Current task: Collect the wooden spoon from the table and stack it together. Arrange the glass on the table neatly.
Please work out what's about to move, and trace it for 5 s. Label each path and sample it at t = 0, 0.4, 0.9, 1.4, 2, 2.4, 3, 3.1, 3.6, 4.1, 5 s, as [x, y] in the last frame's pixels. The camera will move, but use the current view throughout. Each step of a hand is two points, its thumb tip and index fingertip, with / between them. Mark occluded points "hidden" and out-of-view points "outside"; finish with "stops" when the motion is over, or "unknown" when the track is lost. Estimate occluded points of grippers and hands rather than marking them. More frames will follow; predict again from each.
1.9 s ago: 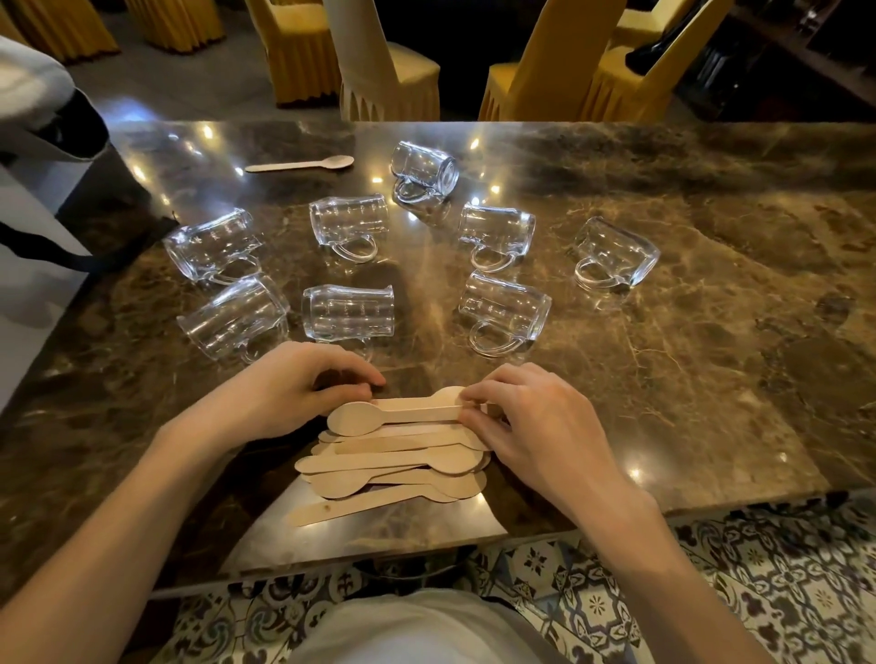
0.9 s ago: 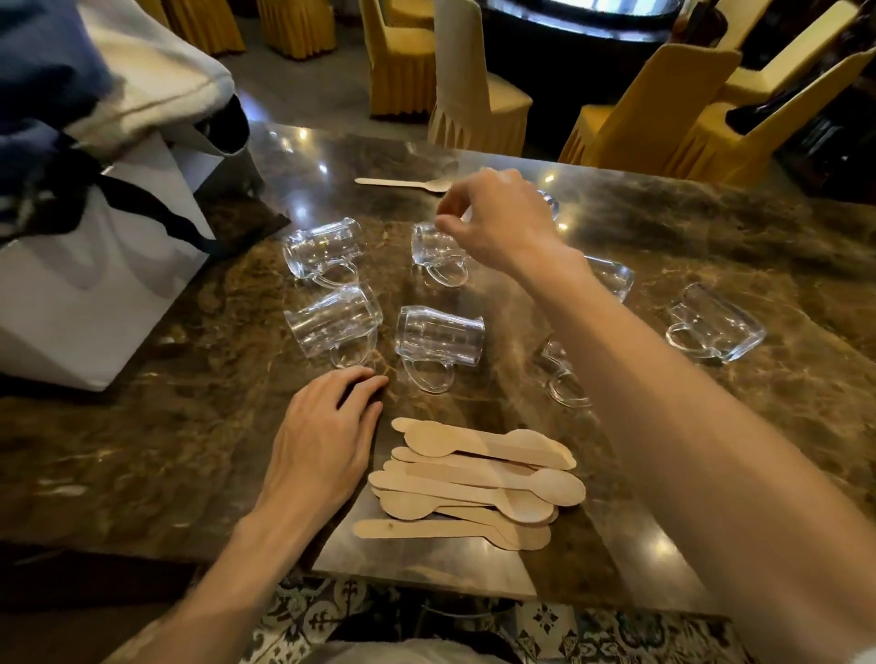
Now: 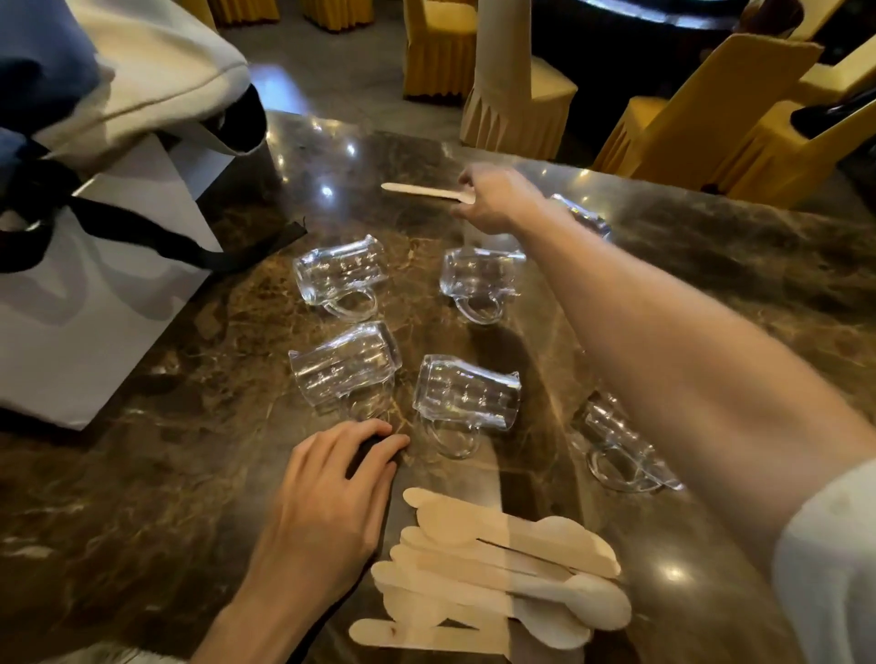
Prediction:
wooden spoon: [438, 193] [418, 195] [410, 208] [397, 203] [375, 256] [402, 350] [460, 518] [474, 532] [467, 566] [481, 576] [481, 576]
small glass mug: [467, 394] [467, 394] [467, 394] [467, 394] [467, 394] [467, 394] [467, 394] [467, 394] [467, 394] [467, 394] [429, 394]
left hand: [387, 466]/[393, 439] [376, 474]/[386, 443] [374, 473]/[382, 441] [370, 470]/[381, 440] [369, 461]/[378, 435] [361, 463]/[371, 435] [362, 467]/[371, 436] [367, 467]/[375, 436] [372, 479]/[381, 444] [379, 489]/[389, 451] [349, 391]/[355, 310]
right hand: [450, 206]/[460, 184] [436, 215]/[438, 198] [433, 213]/[435, 207] [421, 205]/[426, 198] [412, 262]/[409, 254] [449, 363]/[445, 347] [510, 545]/[508, 526] [515, 565]/[513, 545] [518, 601]/[518, 575] [512, 554]/[510, 515] [439, 407]/[443, 362]

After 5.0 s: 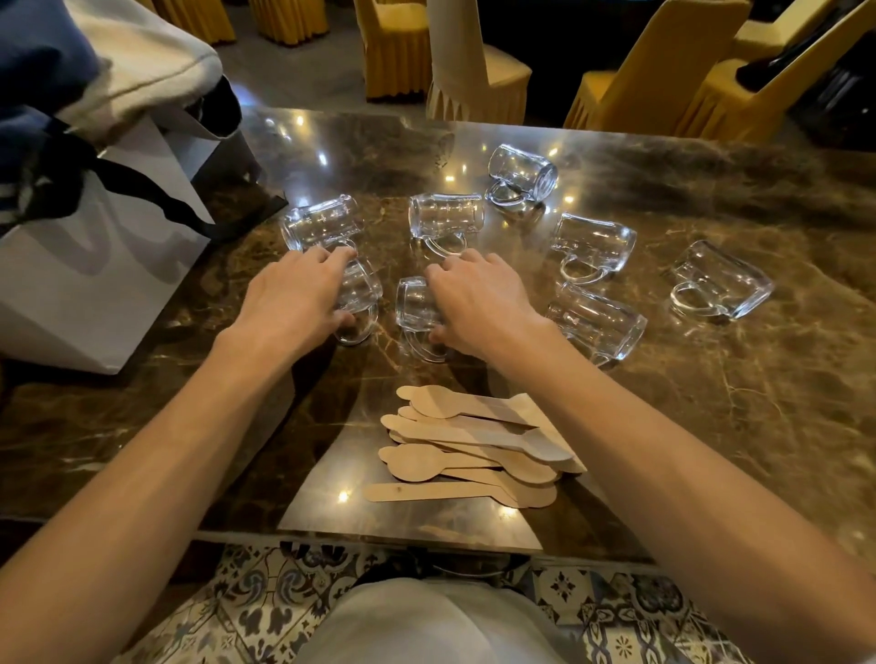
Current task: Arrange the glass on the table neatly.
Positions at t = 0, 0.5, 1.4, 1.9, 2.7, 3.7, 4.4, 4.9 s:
small glass mug: [349, 289] [351, 289] [377, 234] [392, 245] [396, 266] [400, 261] stops
small glass mug: [422, 305] [422, 305] [449, 234] [466, 248] [461, 268] [456, 261] stops
left hand: [352, 312]/[349, 240] [358, 303]/[347, 235] [394, 267]/[368, 192] [397, 275]/[377, 207] [396, 299]/[385, 233] [360, 271]/[355, 210] [331, 247]/[310, 200] [322, 249]/[308, 200]
right hand: [432, 314]/[431, 276] [445, 312]/[437, 277] [427, 266]/[452, 222] [450, 271]/[469, 217] [445, 294]/[462, 239] [494, 253]/[478, 209] [447, 236]/[440, 180] [445, 233]/[434, 179]

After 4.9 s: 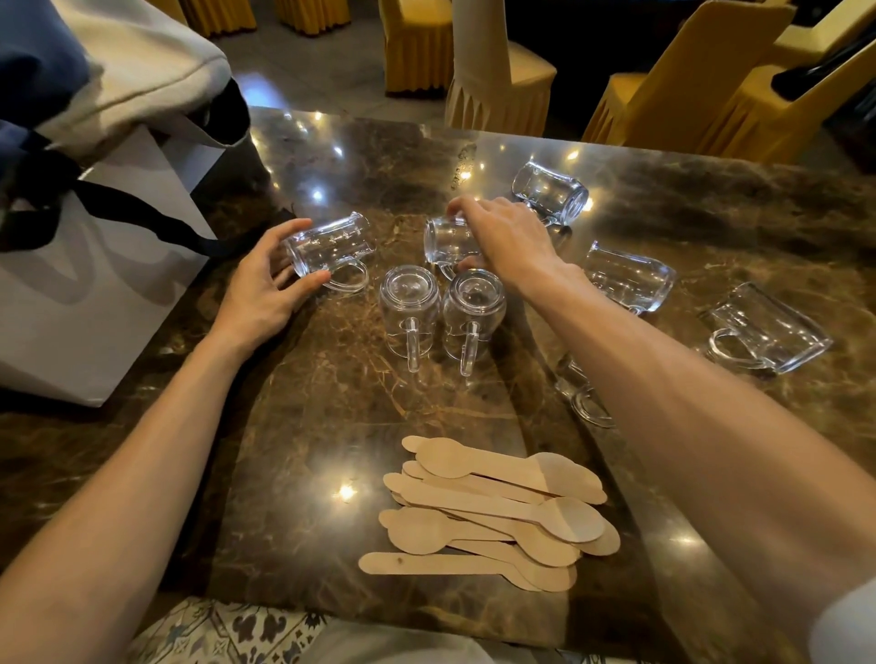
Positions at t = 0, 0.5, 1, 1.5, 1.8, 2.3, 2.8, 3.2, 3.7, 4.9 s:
small glass mug: [330, 246] [333, 239] [362, 212] [402, 225] [416, 233] [419, 237] [417, 236] [422, 258] stops
small glass mug: [453, 241] [458, 242] [477, 211] [471, 230] [469, 236] [472, 242] [471, 241] [472, 264] stops
small glass mug: [550, 192] [550, 192] [550, 192] [550, 192] [550, 192] [550, 192] [550, 192] [550, 192] [550, 192] [566, 209]
small glass mug: [631, 278] [631, 278] [631, 278] [631, 278] [631, 278] [631, 278] [631, 278] [631, 278] [631, 278] [669, 270]
left hand: [328, 275]/[315, 222] [329, 255]/[309, 203] [384, 217]/[367, 154] [434, 226]/[418, 173] [443, 237]/[431, 185] [447, 243]/[435, 189] [444, 247]/[435, 193] [456, 223]/[444, 177] [549, 211]/[562, 164] [565, 217]/[574, 192]
right hand: [462, 260]/[453, 202] [457, 258]/[467, 185] [465, 236]/[484, 175] [461, 256]/[476, 197] [457, 264]/[474, 203] [461, 275]/[477, 212] [462, 278]/[479, 215] [480, 273]/[495, 203] [581, 255]/[603, 214] [621, 296]/[647, 256]

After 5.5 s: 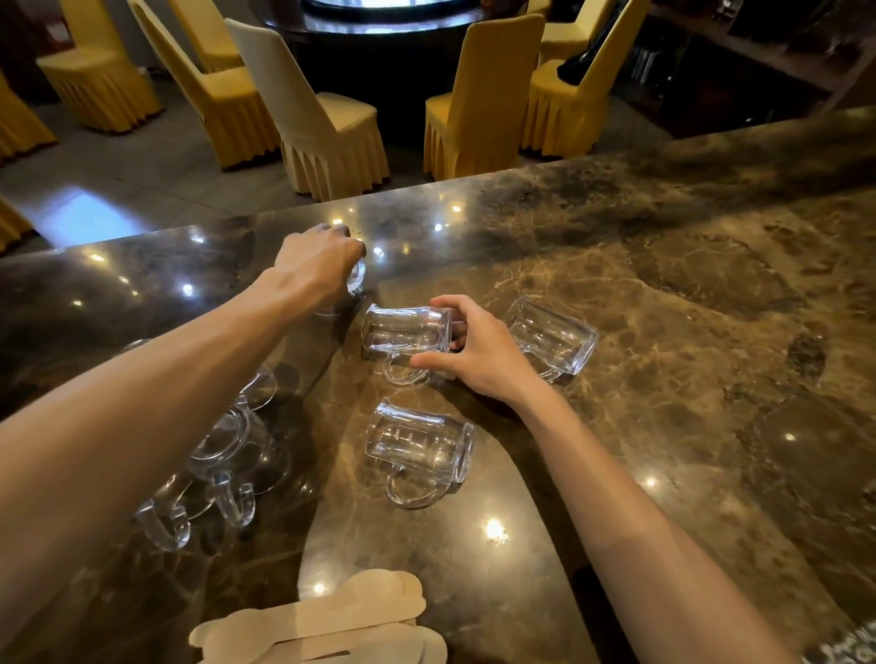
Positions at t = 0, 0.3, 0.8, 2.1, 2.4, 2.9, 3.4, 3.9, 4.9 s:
small glass mug: [344, 274] [339, 261] [320, 262] [284, 345] [287, 346] [288, 342] [289, 345] stops
small glass mug: [408, 333] [408, 328] [400, 309] [356, 338] [354, 336] [355, 333] stops
small glass mug: [420, 444] [420, 444] [420, 444] [420, 444] [420, 444] [420, 444] [420, 444] [420, 444] [442, 433]
left hand: [348, 285]/[354, 248] [349, 279]/[348, 235] [346, 268]/[329, 228] [315, 343]/[303, 287] [318, 345]/[304, 289] [312, 339]/[305, 284] [312, 343]/[304, 286] [333, 329]/[324, 258] [478, 479]/[494, 396]
right hand: [408, 361]/[430, 301] [411, 357]/[430, 298] [390, 322]/[420, 258] [339, 355]/[357, 280] [339, 352]/[354, 280] [335, 347]/[352, 278] [333, 351]/[350, 280] [348, 329]/[375, 261] [540, 349]/[565, 304]

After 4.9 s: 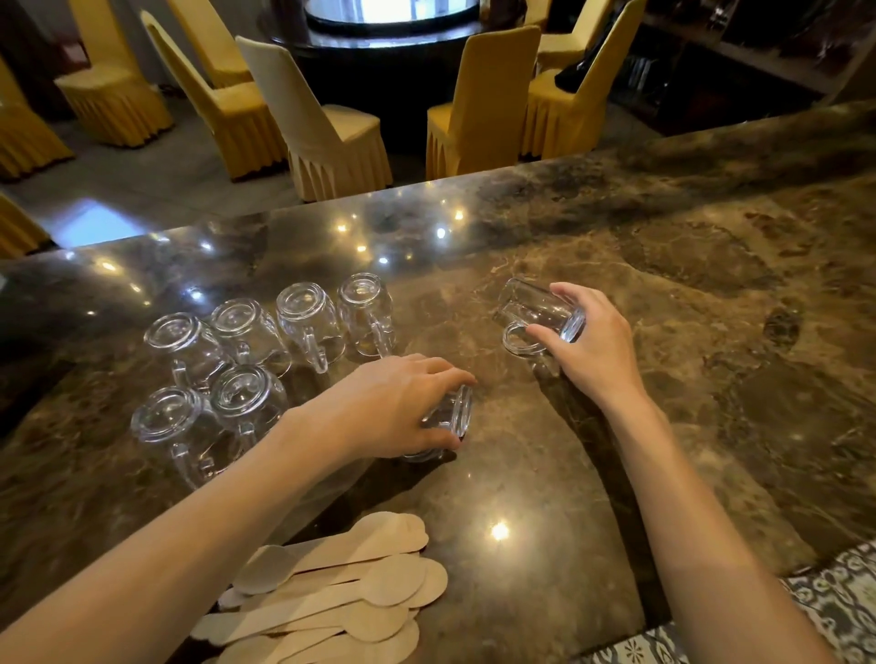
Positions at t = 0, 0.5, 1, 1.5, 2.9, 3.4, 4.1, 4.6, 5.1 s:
small glass mug: [441, 408] [440, 410] [439, 398] [412, 377] [330, 393] [321, 398] [329, 388] [330, 374] [330, 374]
small glass mug: [541, 311] [540, 312] [542, 302] [505, 300] [398, 386] [385, 386] [390, 376] [388, 362] [388, 362]
left hand: [472, 436]/[486, 365] [473, 429]/[488, 353] [469, 421]/[476, 340] [436, 402]/[429, 321] [329, 419]/[340, 341] [319, 413]/[327, 341] [321, 400]/[326, 328] [251, 432]/[253, 384] [197, 578]/[205, 526]
right hand: [528, 327]/[550, 287] [531, 337]/[569, 296] [533, 318]/[571, 276] [493, 317]/[530, 257] [371, 412]/[388, 334] [355, 409]/[371, 333] [360, 397]/[376, 323] [354, 388]/[376, 337] [291, 526]/[296, 500]

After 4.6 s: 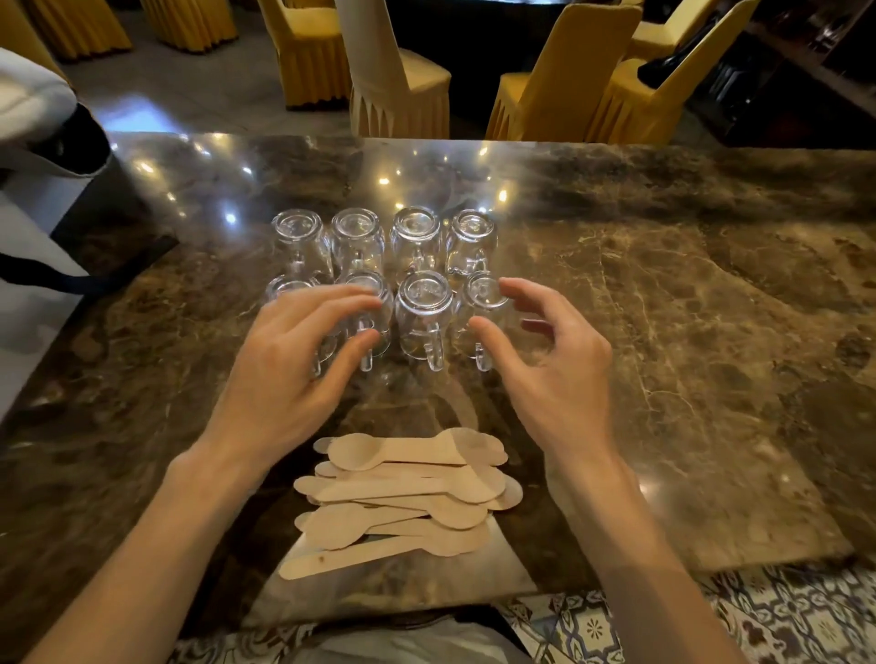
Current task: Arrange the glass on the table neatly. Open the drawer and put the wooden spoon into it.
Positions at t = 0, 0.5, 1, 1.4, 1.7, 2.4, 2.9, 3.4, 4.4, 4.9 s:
white drawer with black handle: hidden hidden [376, 630] [376, 630] [406, 599] outside outside outside outside outside
left hand: [376, 337]/[379, 296] [295, 457]/[298, 418] [262, 466]/[272, 425] [251, 457]/[265, 414] [253, 471]/[272, 426] [239, 503]/[267, 457] [238, 499]/[264, 451] [243, 505]/[268, 458] [250, 513]/[272, 466] [251, 510]/[274, 462]
right hand: [476, 319]/[501, 277] [415, 423]/[422, 402] [385, 535]/[377, 522] [467, 605]/[443, 611] [469, 605]/[436, 586] [451, 652]/outside outside outside outside outside

